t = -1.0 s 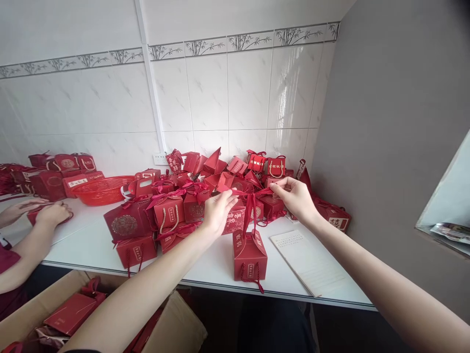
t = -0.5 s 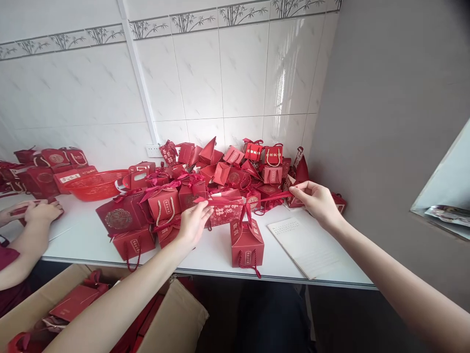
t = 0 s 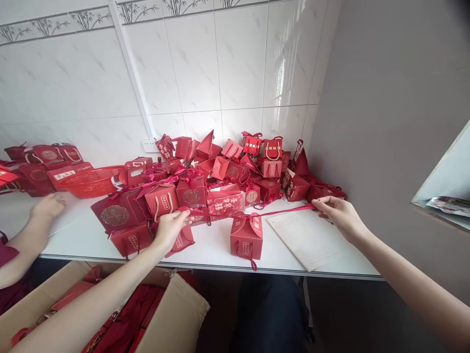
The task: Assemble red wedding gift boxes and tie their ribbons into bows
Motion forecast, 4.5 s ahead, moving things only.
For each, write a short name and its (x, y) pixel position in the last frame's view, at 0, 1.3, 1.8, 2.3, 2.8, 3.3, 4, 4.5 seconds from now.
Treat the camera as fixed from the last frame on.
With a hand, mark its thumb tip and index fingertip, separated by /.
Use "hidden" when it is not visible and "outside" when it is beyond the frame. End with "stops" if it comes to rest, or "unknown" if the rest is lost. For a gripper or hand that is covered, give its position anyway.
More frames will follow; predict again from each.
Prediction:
red gift box with rope handles: (246, 237) (247, 238) (249, 246) (249, 244) (251, 245) (252, 248) (257, 258) (260, 256)
red satin ribbon: (251, 216) (252, 223) (250, 234) (248, 232) (251, 238) (251, 239) (252, 244) (250, 246)
left hand: (190, 211)/(191, 214) (241, 218)/(236, 222) (237, 230)/(223, 245) (235, 232)/(224, 240) (232, 238)/(221, 245) (232, 239)/(221, 248) (230, 246)/(218, 249) (216, 253)/(207, 255)
right hand: (308, 199)/(316, 205) (266, 228)/(274, 240) (259, 236)/(266, 241) (264, 232)/(275, 243) (265, 236)/(271, 248) (266, 237)/(276, 250) (268, 239)/(282, 251) (268, 240)/(282, 252)

